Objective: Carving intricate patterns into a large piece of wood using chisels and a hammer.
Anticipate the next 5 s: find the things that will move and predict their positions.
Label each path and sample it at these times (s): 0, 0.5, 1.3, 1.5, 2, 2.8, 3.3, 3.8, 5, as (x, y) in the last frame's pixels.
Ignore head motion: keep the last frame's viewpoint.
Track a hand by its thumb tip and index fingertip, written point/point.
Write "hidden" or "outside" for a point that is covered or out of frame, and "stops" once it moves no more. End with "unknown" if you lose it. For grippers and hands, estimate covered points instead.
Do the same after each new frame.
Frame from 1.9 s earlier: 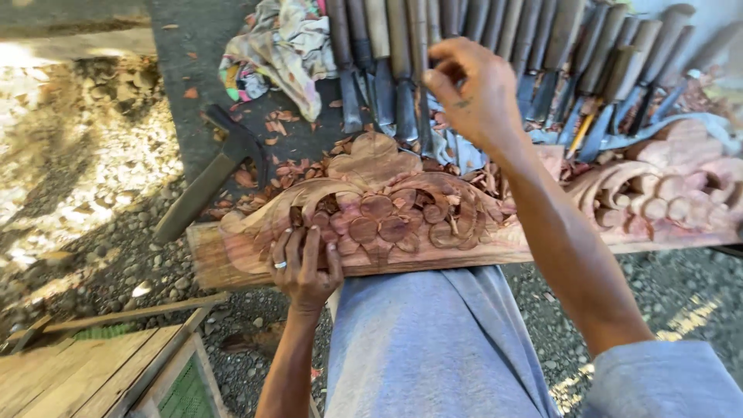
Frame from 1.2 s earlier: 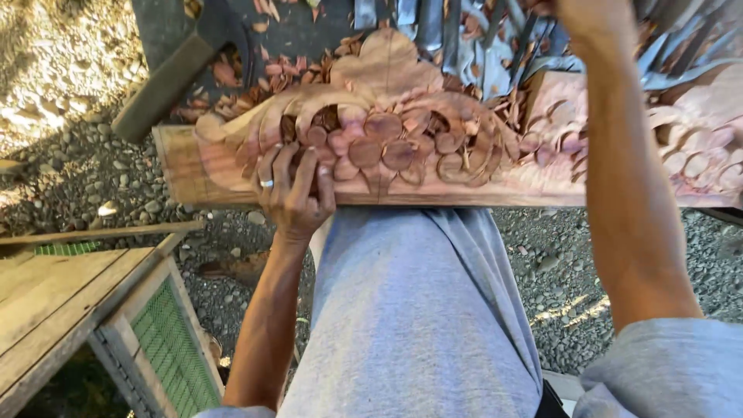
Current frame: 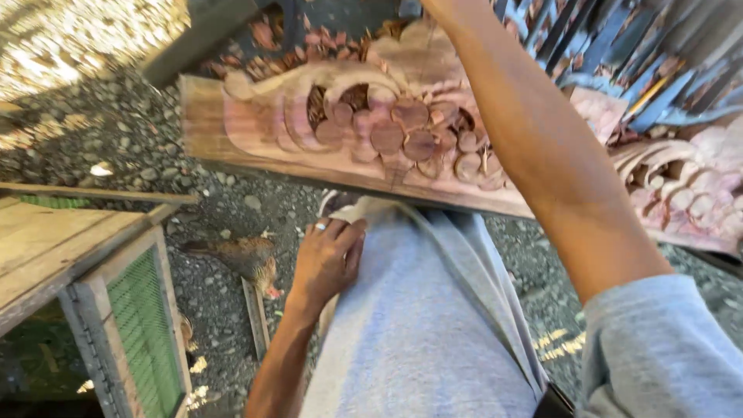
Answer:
wide flat chisel with dark wooden handle: (469, 73) (425, 133) (418, 276) (418, 273) (412, 278) (411, 275) (411, 277) (394, 268) (415, 279)
left hand: (362, 238)/(365, 224) (341, 255)/(339, 234) (443, 322)/(422, 277) (443, 310)/(438, 272) (425, 321)/(430, 293) (423, 313)/(429, 283) (415, 308)/(425, 285) (387, 323)/(402, 291) (427, 346)/(436, 309)

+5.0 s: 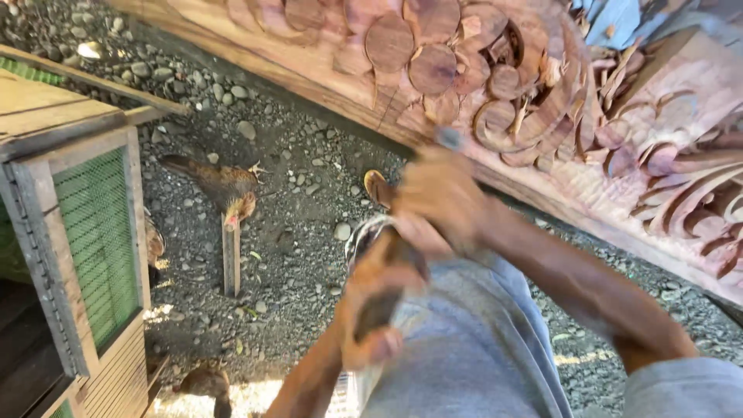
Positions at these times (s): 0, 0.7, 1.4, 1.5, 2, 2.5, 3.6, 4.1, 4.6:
left hand: (397, 347)/(423, 296) (420, 325)/(436, 282) (405, 343)/(426, 291) (408, 339)/(429, 288) (392, 323)/(417, 286) (365, 315)/(389, 261) (403, 280)/(401, 255) (391, 275)/(390, 256) (384, 268)/(391, 243)
right hand: (399, 227)/(422, 222) (408, 227)/(428, 224) (404, 231)/(416, 232) (402, 231)/(423, 231) (396, 233)/(421, 225) (386, 223)/(409, 221) (401, 231)/(426, 227) (391, 233)/(418, 227) (392, 247)/(419, 219)

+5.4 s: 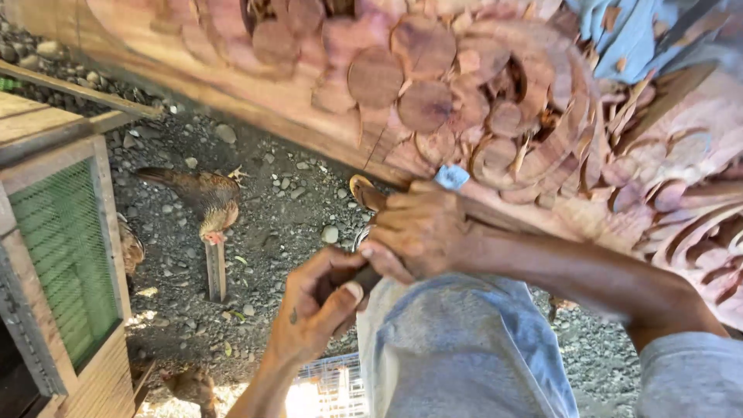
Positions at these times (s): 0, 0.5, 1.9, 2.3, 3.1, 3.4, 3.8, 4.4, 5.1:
wide flat chisel with dark wooden handle: (389, 253) (403, 318) (380, 254) (378, 247) (410, 303) (407, 293) (377, 256) (414, 305) (404, 264)
left hand: (355, 286)/(362, 270) (364, 388)/(375, 330) (346, 343)/(376, 282) (223, 376)/(282, 316) (397, 405)/(418, 345) (379, 383)/(409, 336) (324, 352)/(372, 308) (393, 407)/(421, 350) (360, 358)/(400, 314)
right hand: (369, 247)/(396, 248) (387, 315)/(416, 292) (384, 226)/(399, 231) (372, 219)/(391, 223) (394, 273)/(415, 270) (389, 269)/(411, 263) (377, 231)/(395, 235) (398, 280)/(425, 270) (401, 240)/(418, 236)

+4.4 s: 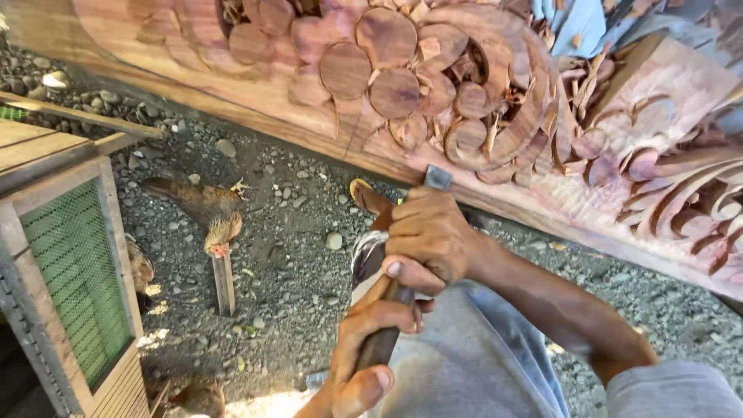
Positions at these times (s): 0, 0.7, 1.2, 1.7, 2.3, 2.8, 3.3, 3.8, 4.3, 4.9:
wide flat chisel with dark wooden handle: (402, 284) (391, 242) (392, 256) (409, 283) (370, 245) (525, 283) (642, 167) hidden hidden hidden
left hand: (386, 380)/(415, 329) (354, 336)/(392, 297) (354, 344)/(391, 307) (411, 383)/(432, 341) (332, 339)/(375, 306) (463, 223)/(459, 189) (476, 214)/(472, 165) (453, 248)/(446, 199) (302, 118)/(304, 80) outside
right hand: (389, 267)/(416, 258) (389, 230)/(407, 226) (382, 241)/(401, 237) (407, 273)/(423, 268) (379, 238)/(397, 234) (571, 257)/(545, 266) (663, 200)/(622, 197) (513, 39)/outside outside outside

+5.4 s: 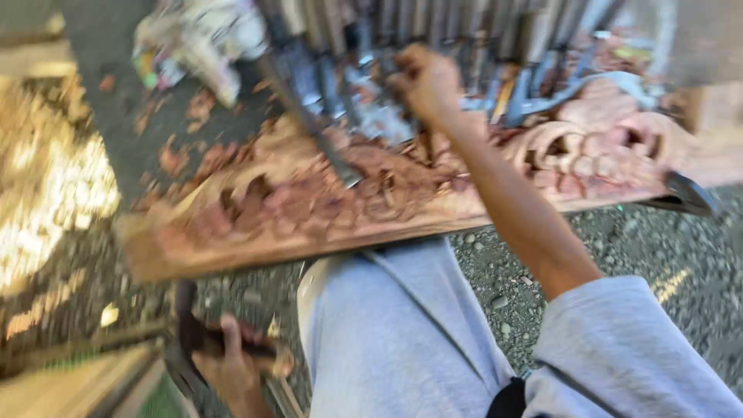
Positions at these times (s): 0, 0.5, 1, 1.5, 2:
claw hammer: (215, 343) (224, 354) (201, 270) (210, 244) (229, 242)
left hand: (229, 321)/(237, 331) (251, 333)/(247, 333) (220, 264)/(204, 267) (231, 255)/(211, 256) (244, 244)/(225, 251)
right hand: (390, 80)/(399, 64) (370, 106)/(372, 90) (370, 109)/(373, 101) (544, 75)/(552, 63) (475, 144)/(481, 132)

